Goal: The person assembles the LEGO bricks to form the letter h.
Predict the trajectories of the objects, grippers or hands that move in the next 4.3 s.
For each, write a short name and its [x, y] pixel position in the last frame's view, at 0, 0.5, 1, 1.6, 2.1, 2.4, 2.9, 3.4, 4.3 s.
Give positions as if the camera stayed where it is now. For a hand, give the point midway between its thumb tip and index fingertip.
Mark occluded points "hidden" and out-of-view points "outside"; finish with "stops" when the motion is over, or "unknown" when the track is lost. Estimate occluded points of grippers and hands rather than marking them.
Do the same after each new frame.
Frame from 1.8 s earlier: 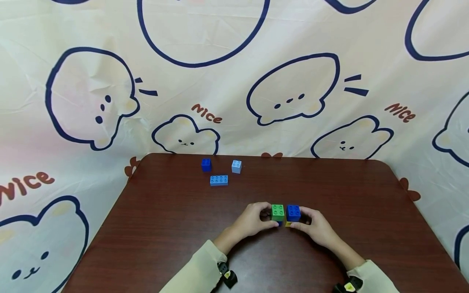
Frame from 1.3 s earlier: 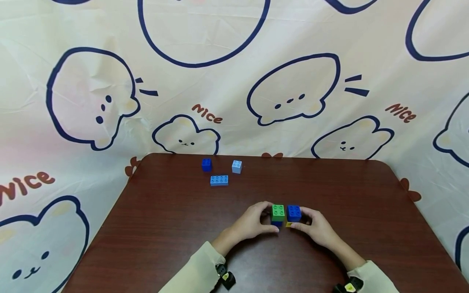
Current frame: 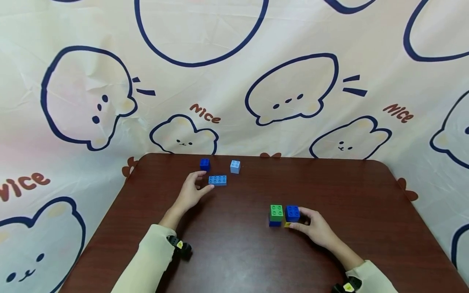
long light blue LEGO brick: [218, 181] [218, 181] [218, 181] [219, 182] [217, 182] [218, 182] [226, 182] [238, 183] [270, 194]
left hand: [205, 179] [209, 179] [212, 179] [212, 180] [210, 181] [211, 180] [219, 181] [231, 182] [262, 193]

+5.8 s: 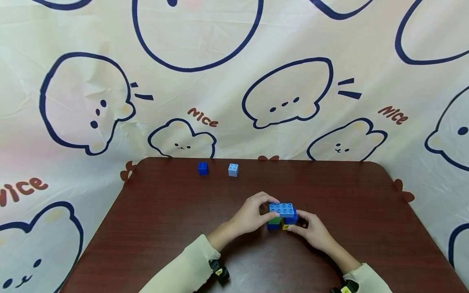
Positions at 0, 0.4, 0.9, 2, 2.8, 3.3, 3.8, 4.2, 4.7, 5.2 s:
right hand: [282, 220] [282, 220] [286, 212] [284, 209] [283, 208] [283, 209] stops

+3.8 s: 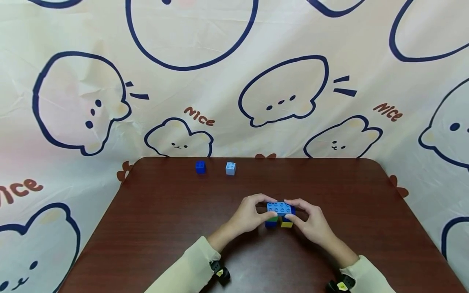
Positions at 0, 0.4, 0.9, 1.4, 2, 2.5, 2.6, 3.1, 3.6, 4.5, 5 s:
left hand: [273, 208] [273, 208] [272, 208] [271, 208] [255, 197] [235, 191] [231, 189] [214, 180] [205, 174] [198, 166] [198, 166]

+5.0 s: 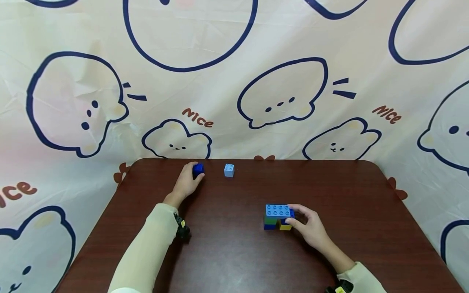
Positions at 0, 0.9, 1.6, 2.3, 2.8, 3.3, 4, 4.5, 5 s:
dark blue square LEGO brick: [199, 169] [200, 175] [201, 176] [211, 178] [222, 181] [239, 183] [267, 195] [273, 202] [273, 203]
left hand: [196, 168] [196, 171] [198, 174] [208, 175] [218, 178] [236, 181] [263, 193] [270, 200] [271, 201]

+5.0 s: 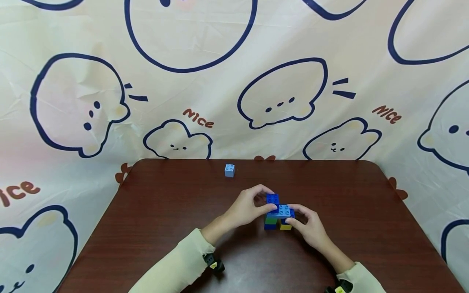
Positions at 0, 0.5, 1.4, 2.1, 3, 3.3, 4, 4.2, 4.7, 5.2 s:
left hand: [270, 201] [271, 203] [271, 204] [271, 205] [271, 207] [271, 207] [272, 207] [271, 207] [260, 199] [246, 191]

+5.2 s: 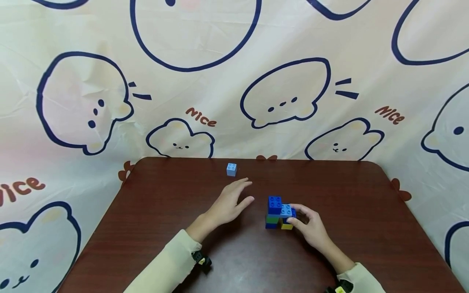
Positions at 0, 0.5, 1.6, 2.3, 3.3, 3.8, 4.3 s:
pale blue square LEGO brick: [232, 169] [232, 169] [232, 168] [232, 171] [232, 172] [238, 172] [248, 175]
left hand: [248, 190] [236, 178] [229, 163] [229, 168] [228, 168] [234, 169] [244, 172]

